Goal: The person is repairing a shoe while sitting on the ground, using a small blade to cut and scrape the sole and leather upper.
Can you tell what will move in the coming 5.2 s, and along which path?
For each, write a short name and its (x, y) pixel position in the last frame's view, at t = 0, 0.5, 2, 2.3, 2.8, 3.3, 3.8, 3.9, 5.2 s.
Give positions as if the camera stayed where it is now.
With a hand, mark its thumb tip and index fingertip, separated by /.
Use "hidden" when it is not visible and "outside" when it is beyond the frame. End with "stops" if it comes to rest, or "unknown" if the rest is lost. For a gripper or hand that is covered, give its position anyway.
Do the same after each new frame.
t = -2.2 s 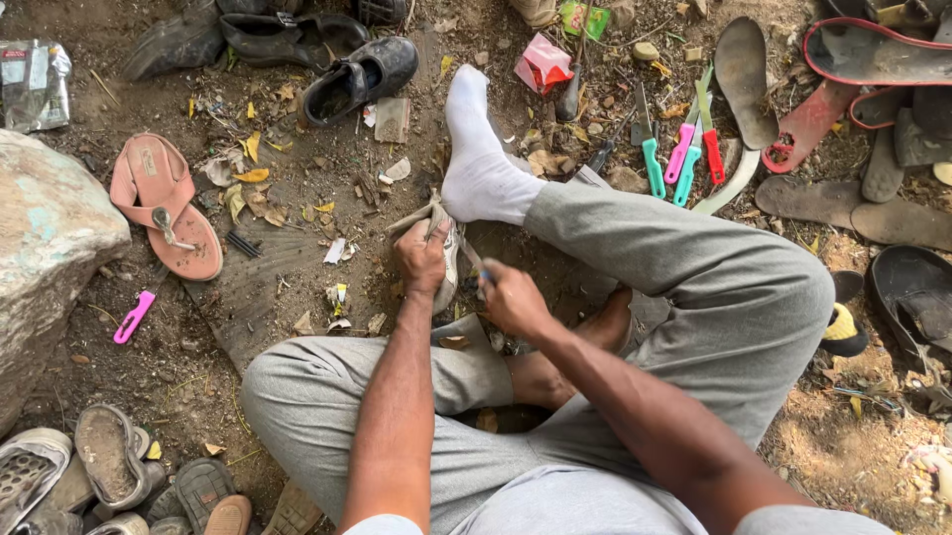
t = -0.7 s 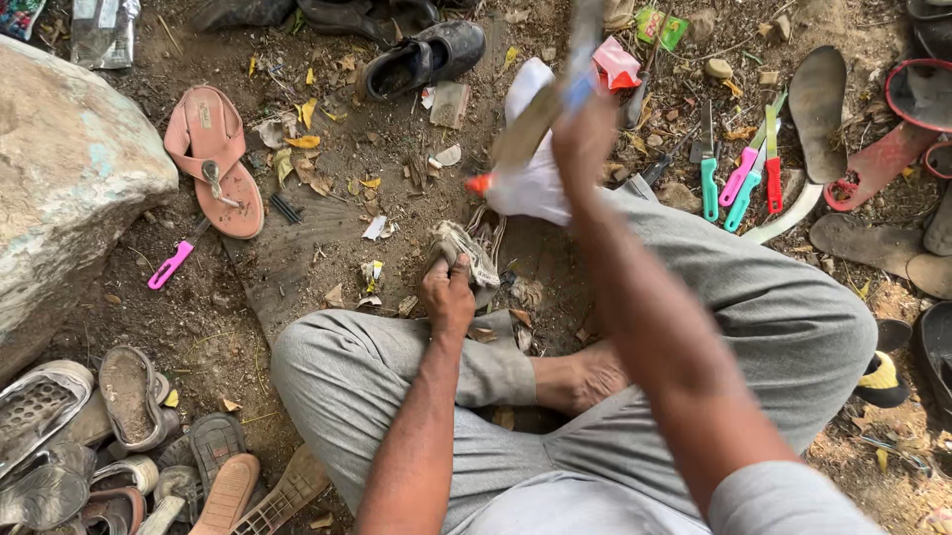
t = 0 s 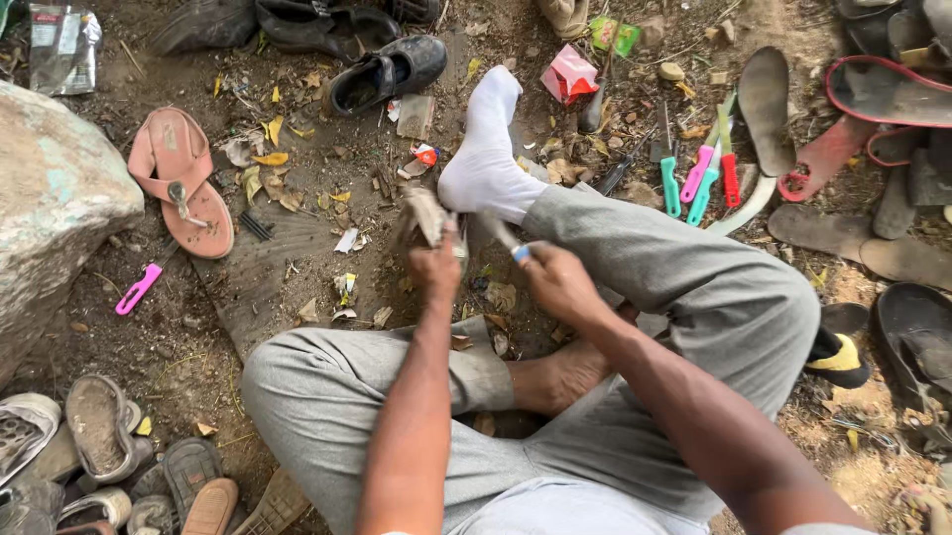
blue-handled knife: (510, 244) (480, 254) (487, 326) (482, 290) (514, 266) (456, 242) (464, 257) (483, 278) (565, 243)
worn beige shoe: (430, 223) (440, 227) (444, 258) (422, 259) (419, 263) (405, 265) (415, 273) (415, 274) (455, 250)
left hand: (448, 223)/(447, 226) (455, 223)/(446, 216) (403, 239)/(400, 224) (392, 260)/(384, 260) (446, 247)/(442, 250) (438, 248)/(436, 255) (430, 248)/(429, 263) (432, 251)/(430, 266) (481, 239)/(445, 229)
right hand: (525, 257)/(520, 251) (485, 258)/(490, 266) (495, 343)/(501, 342) (486, 310)/(486, 302) (527, 295)/(528, 269) (473, 265)/(456, 238) (480, 277)/(460, 248) (499, 291)/(478, 264) (569, 262)/(567, 234)

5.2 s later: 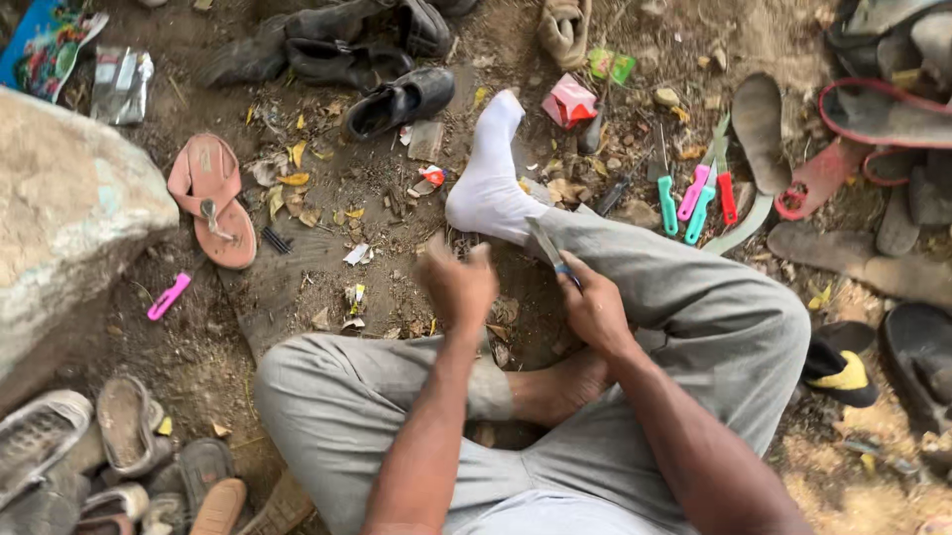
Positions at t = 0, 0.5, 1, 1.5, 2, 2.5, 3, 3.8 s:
blue-handled knife: (555, 257) (507, 253) (478, 266) (470, 260) (469, 266) (447, 217) (399, 224) (428, 260)
worn beige shoe: (451, 267) (265, 292) hidden hidden hidden hidden hidden hidden
black shoe with strap: (400, 103) (400, 103) (382, 72) (387, 195) (394, 213) (389, 211) (384, 266) (360, 267)
left hand: (475, 256)/(441, 247) (323, 317)/(331, 310) (399, 125)/(368, 96) (392, 244)/(395, 241) (391, 222)/(387, 226) (345, 225)/(355, 226) (357, 274)/(364, 280) (482, 197)/(456, 192)
right hand: (559, 276)/(557, 249) (515, 272)/(512, 244) (488, 286)/(484, 258) (481, 282)/(481, 258) (482, 287)/(482, 263) (446, 251)/(453, 243) (394, 238)/(404, 228) (429, 274)/(434, 266)

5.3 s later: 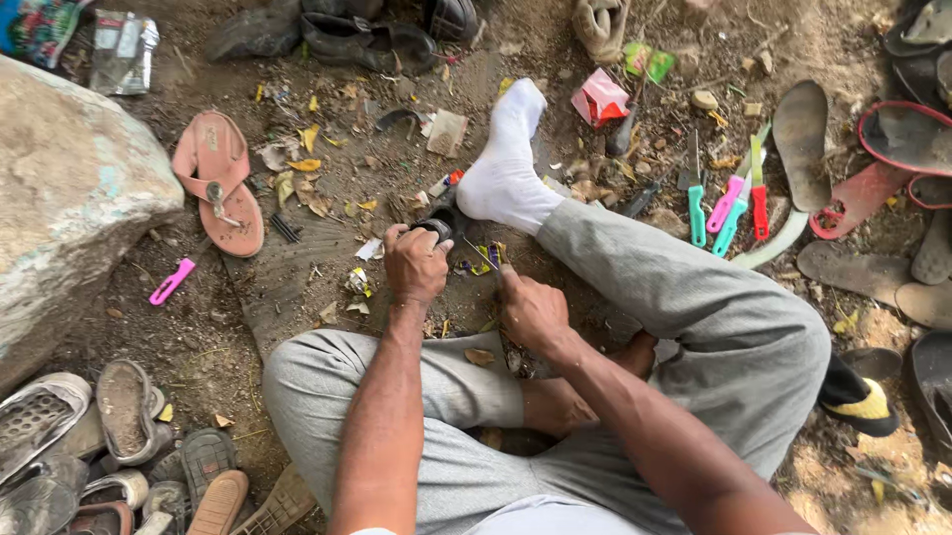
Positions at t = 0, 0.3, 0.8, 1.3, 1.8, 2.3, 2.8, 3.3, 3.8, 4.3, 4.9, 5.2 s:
blue-handled knife: (491, 263) (471, 250) (460, 284) (497, 313) (484, 325) (523, 296) (532, 286) (522, 292) (515, 269) (506, 296) (497, 334) (497, 328)
black shoe with strap: (436, 227) (441, 227) (443, 225) (475, 228) (473, 240) (512, 240) (536, 222) (518, 233) (484, 280) (467, 285) (459, 272) (457, 254)
left hand: (451, 240)/(439, 246) (451, 238)/(439, 240) (446, 229)/(432, 231) (471, 216)/(474, 226) (453, 225)/(465, 221) (532, 273)/(529, 268) (558, 242)/(551, 242) (503, 257)/(499, 254) (500, 258)/(496, 258) (480, 243)/(474, 249) (467, 235)/(459, 249) (463, 275)/(446, 288)
right hand: (507, 290)/(504, 274) (475, 260)/(469, 260) (461, 293)/(460, 291) (506, 335)/(506, 325) (488, 348)/(490, 347) (523, 307)/(516, 310) (531, 288)/(528, 292) (524, 310)/(526, 308) (518, 276)/(519, 269) (510, 306)/(512, 299) (504, 360)/(502, 349) (509, 341)/(505, 337)

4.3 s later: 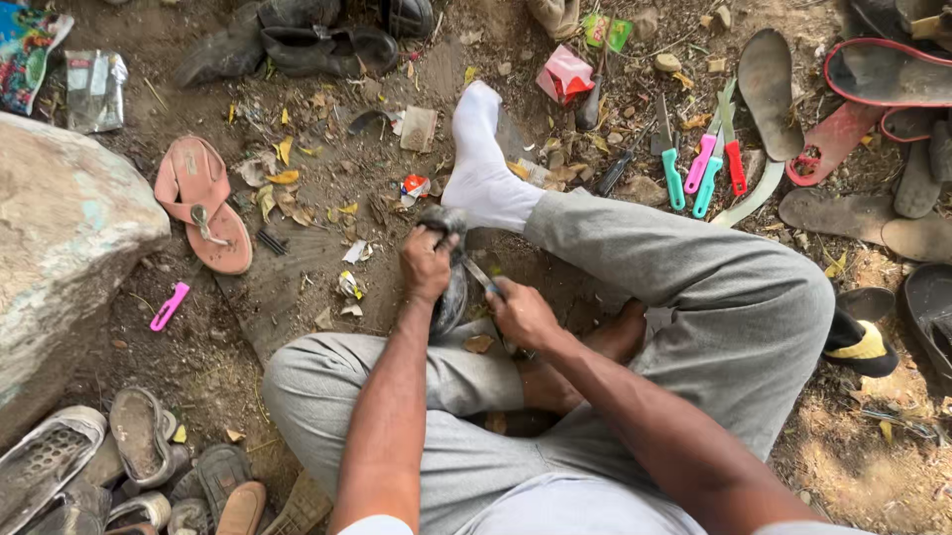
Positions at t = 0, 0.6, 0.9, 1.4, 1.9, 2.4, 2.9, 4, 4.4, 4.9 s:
blue-handled knife: (483, 281) (480, 319) (480, 314) (483, 280) (502, 304) (484, 310) (453, 229) (505, 238) (461, 239) (455, 317)
black shoe with strap: (446, 275) (437, 262) (432, 245) (436, 247) (456, 235) (452, 245) (410, 264) (427, 220) (424, 219) (325, 285)
left hand: (454, 231)/(450, 238) (440, 224)/(434, 240) (440, 265)/(425, 279) (469, 262)/(455, 265) (488, 252)/(493, 269) (446, 255)/(454, 256) (438, 282)/(417, 281) (450, 240)/(441, 250) (436, 241)/(428, 253) (343, 278)/(333, 296)
right hand: (488, 290)/(491, 283) (489, 344)/(487, 334) (492, 325)/(489, 322) (485, 287)/(488, 292) (499, 310)/(501, 321) (479, 314)/(477, 325) (456, 263)/(464, 213) (523, 258)/(509, 233) (473, 258)/(457, 241) (479, 326)/(460, 311)

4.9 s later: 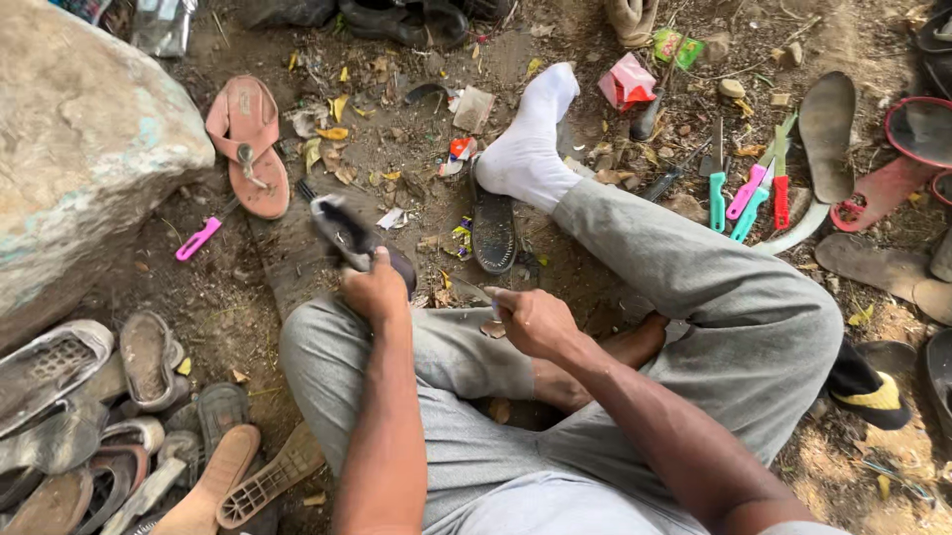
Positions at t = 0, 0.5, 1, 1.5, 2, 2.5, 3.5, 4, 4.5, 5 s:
blue-handled knife: (480, 296) (551, 280) (557, 260) (524, 265) (521, 262) (527, 241) (469, 209) (478, 242) (459, 280) (447, 311)
black leather shoe: (402, 21) (402, 21) (402, 21) (402, 21) outside (442, 158) (454, 206) (464, 208) (463, 215) (460, 223)
left hand: (377, 239)/(363, 255) (538, 215)/(508, 228) (456, 254)/(456, 255) (266, 218)/(277, 204) (371, 5)/outside (423, 194)/(413, 190) (444, 222)/(445, 234) (463, 222)/(449, 227) (456, 219)/(446, 224) (448, 204)/(446, 218)
right hand: (503, 307)/(486, 291) (565, 303)/(557, 276) (574, 290)/(569, 261) (537, 289)/(536, 264) (532, 279)/(536, 267) (535, 262)/(537, 246) (488, 245)/(486, 232) (477, 254)/(478, 260) (460, 284)/(462, 283) (446, 326)/(453, 313)

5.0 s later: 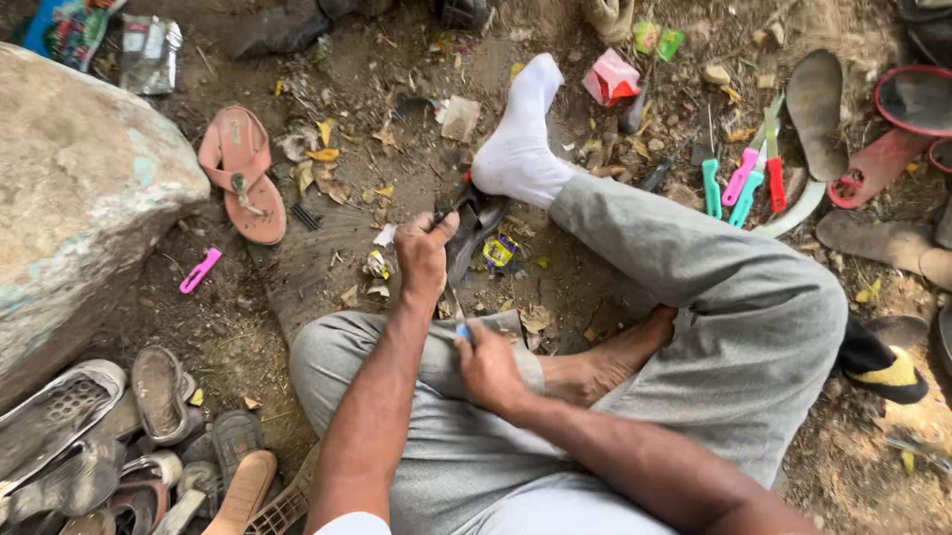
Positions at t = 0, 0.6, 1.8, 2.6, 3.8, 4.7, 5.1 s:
blue-handled knife: (460, 318) (496, 309) (544, 310) (526, 262) (526, 301) (523, 254) (525, 278)
black leather shoe: (467, 230) (503, 245) (552, 259) (491, 198) (484, 231) (483, 212) (485, 213)
left hand: (453, 211)/(452, 226) (512, 290)/(497, 275) (547, 286)/(550, 273) (515, 209)/(502, 214) (472, 187)/(470, 186) (506, 254)/(500, 255) (509, 251)/(501, 254)
right hand: (459, 333)/(465, 319) (492, 313)/(489, 323) (539, 320)/(534, 319) (526, 269)/(526, 261) (532, 315)/(530, 296) (528, 277)/(522, 257) (525, 292)/(521, 288)

